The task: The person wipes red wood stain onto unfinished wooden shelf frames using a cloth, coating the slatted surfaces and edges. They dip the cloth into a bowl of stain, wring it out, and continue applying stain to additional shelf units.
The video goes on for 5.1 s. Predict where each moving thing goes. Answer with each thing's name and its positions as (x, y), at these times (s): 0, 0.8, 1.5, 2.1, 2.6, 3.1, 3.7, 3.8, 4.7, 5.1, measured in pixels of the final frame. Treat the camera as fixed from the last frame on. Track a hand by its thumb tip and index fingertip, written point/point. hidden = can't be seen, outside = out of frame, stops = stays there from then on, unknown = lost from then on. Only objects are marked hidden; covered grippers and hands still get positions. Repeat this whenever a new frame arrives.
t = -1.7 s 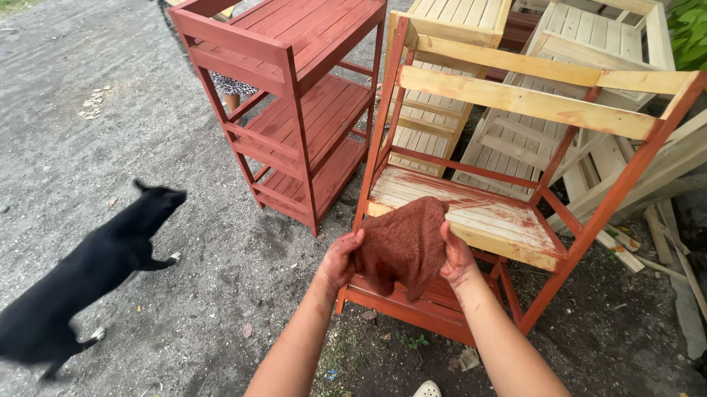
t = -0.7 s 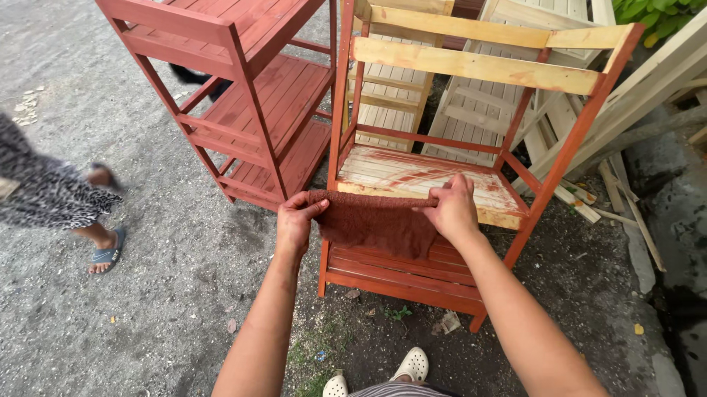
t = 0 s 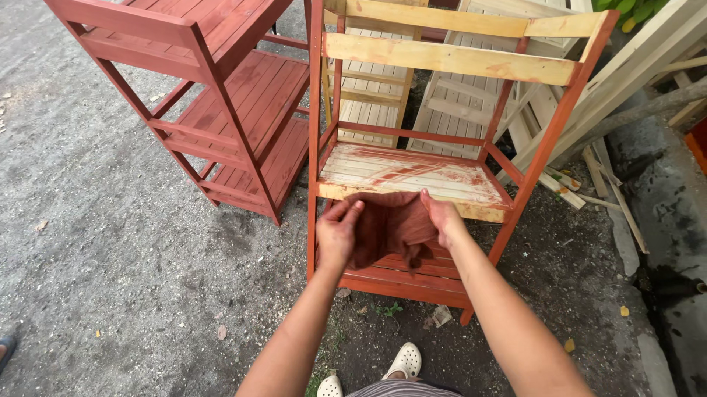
red-stained cloth: (389, 227) (383, 226) (426, 215) (447, 218) (465, 208) (458, 215) (436, 214) (440, 210) (450, 219) (431, 197)
left hand: (360, 205)/(359, 199) (350, 183)/(346, 178) (411, 236)/(407, 223) (444, 203)/(439, 208) (470, 232)/(465, 207) (436, 191)/(437, 207) (423, 175)/(445, 175) (425, 174)/(446, 166) (427, 202)/(451, 200) (414, 184)/(431, 190)
right hand: (415, 185)/(416, 205) (426, 225)/(396, 205) (424, 201)/(432, 183) (460, 209)/(451, 192) (467, 206)/(475, 191) (458, 209)/(471, 181) (432, 207)/(433, 177) (434, 201)/(434, 171) (458, 208)/(460, 188) (442, 190)/(440, 168)

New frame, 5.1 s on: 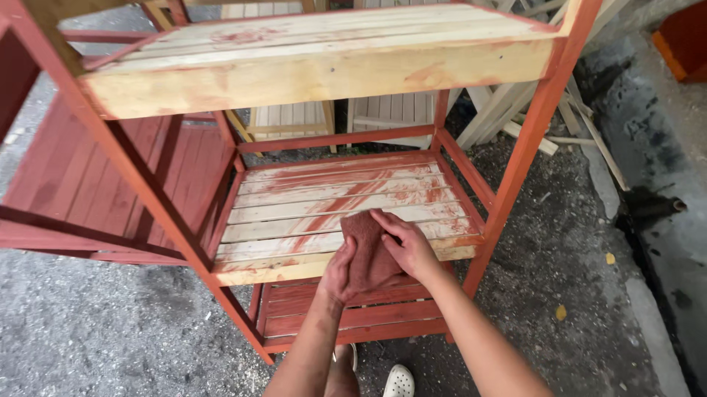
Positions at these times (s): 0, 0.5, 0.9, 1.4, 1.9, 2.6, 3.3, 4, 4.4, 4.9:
red-stained cloth: (370, 251) (377, 228) (304, 188) (275, 184) (410, 172) (266, 182) (416, 168) (422, 163) (362, 169) (425, 165)
left hand: (344, 238)/(370, 230) (362, 222)/(374, 212) (311, 188)/(309, 175) (293, 186)/(285, 176) (415, 176)/(413, 170) (272, 180)/(264, 183) (415, 173)/(419, 165) (422, 174)/(423, 165) (367, 179)/(373, 171) (426, 172)/(429, 161)
right hand: (382, 238)/(372, 212) (407, 233)/(407, 218) (405, 235)/(410, 216) (403, 236)/(409, 224) (404, 239)/(406, 226) (404, 238)/(407, 224) (404, 238)/(406, 228) (424, 244)/(425, 233) stops

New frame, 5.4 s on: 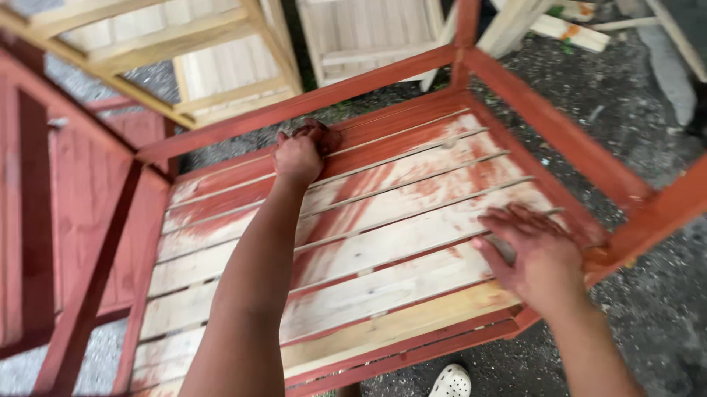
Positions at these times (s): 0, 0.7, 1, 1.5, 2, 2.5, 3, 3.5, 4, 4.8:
red-stained cloth: (317, 138) (203, 181) (296, 148) (203, 198) (190, 182) (332, 137) (224, 179) (284, 151) (449, 100) (209, 195)
left hand: (315, 150)/(321, 136) (219, 170)/(199, 172) (301, 152)/(298, 149) (218, 177)/(215, 182) (204, 174)/(190, 181) (339, 143)/(333, 147) (231, 167)/(231, 175) (287, 154)/(278, 160) (461, 112)/(453, 105) (220, 187)/(206, 182)
right hand: (468, 247)/(471, 223) (347, 356)/(342, 276) (351, 354)/(344, 276) (351, 352)/(345, 274) (350, 355)/(345, 279) (349, 353)/(343, 276) (404, 333)/(391, 271) (491, 270)/(493, 218) (491, 268)/(495, 222) (497, 259)/(494, 216)

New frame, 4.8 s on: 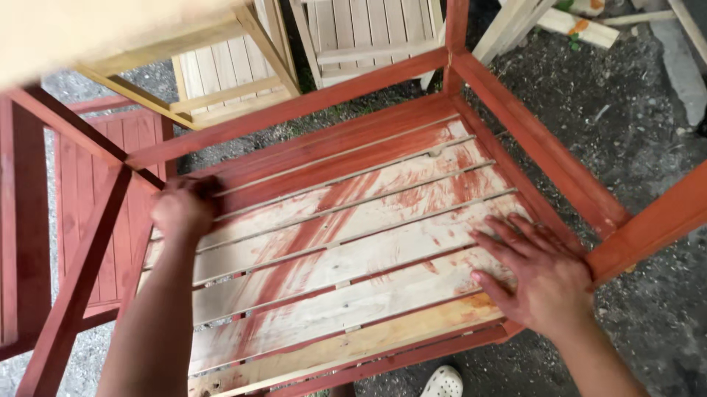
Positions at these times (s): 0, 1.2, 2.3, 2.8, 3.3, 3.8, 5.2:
red-stained cloth: (201, 196) (258, 185) (438, 121) (391, 149) (301, 168) (440, 124) (264, 179)
left hand: (211, 188)/(198, 184) (281, 194)/(275, 185) (445, 127)/(437, 124) (393, 160)/(390, 154) (322, 180)/(308, 171) (442, 132)/(443, 128) (277, 185)/(274, 191)
right hand: (477, 271)/(476, 227) (474, 268)/(474, 226) (471, 270)/(472, 231) (470, 264)/(471, 227) (469, 262)/(469, 223) (479, 261)/(476, 224) (411, 282)/(419, 223)

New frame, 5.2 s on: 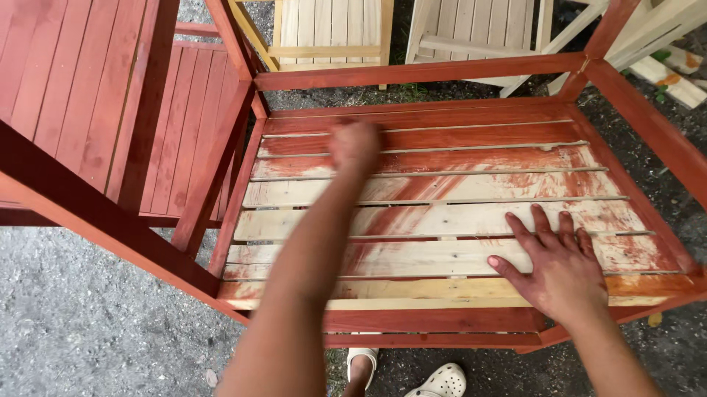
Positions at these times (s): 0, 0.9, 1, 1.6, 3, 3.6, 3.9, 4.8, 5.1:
red-stained cloth: (356, 136) (271, 152) (260, 175) (274, 133) (268, 135) (261, 230) (263, 203) (284, 231) (281, 235)
left hand: (366, 145)/(360, 149) (279, 164)/(282, 160) (281, 176)/(282, 173) (286, 128)/(284, 133) (277, 126)/(281, 135) (266, 238)/(261, 235) (268, 196)/(266, 194) (265, 208)/(263, 210) (263, 215)/(264, 211)
right hand: (492, 262)/(511, 210) (376, 280)/(394, 217) (376, 277)/(395, 215) (378, 283)/(396, 220) (383, 275)/(400, 220) (381, 259)/(396, 209) (381, 259)/(396, 209) (378, 264)/(395, 212) (376, 263)/(394, 212)

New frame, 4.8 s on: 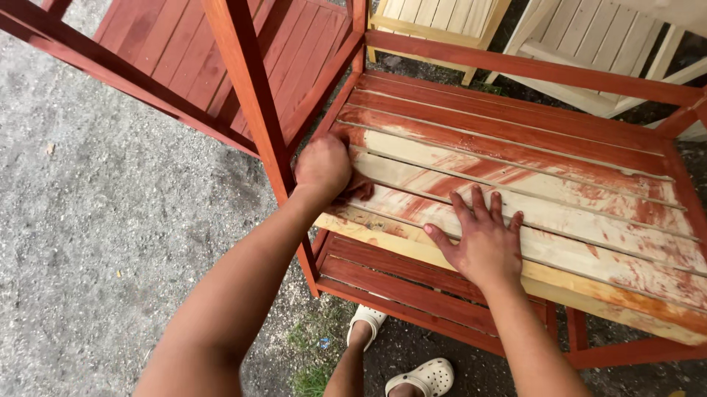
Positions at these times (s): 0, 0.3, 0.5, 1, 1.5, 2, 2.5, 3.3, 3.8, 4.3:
red-stained cloth: (348, 179) (345, 181) (346, 196) (355, 151) (339, 191) (386, 173) (688, 282) (648, 160) (616, 213) (670, 259)
left hand: (339, 153)/(335, 155) (336, 158)/(337, 156) (337, 173)/(327, 168) (350, 120)/(354, 123) (342, 170)/(336, 158) (406, 149)/(390, 143) (697, 304)/(703, 280) (661, 186)/(651, 171) (651, 213)/(648, 204) (669, 271)/(696, 272)
right hand: (427, 229)/(456, 190) (425, 228)/(456, 190) (428, 229)/(457, 190) (428, 228)/(457, 190) (425, 226)/(455, 190) (585, 284)/(594, 277) (545, 289)/(570, 267) (547, 296)/(583, 267) (540, 295)/(584, 266) (531, 294)/(578, 265)

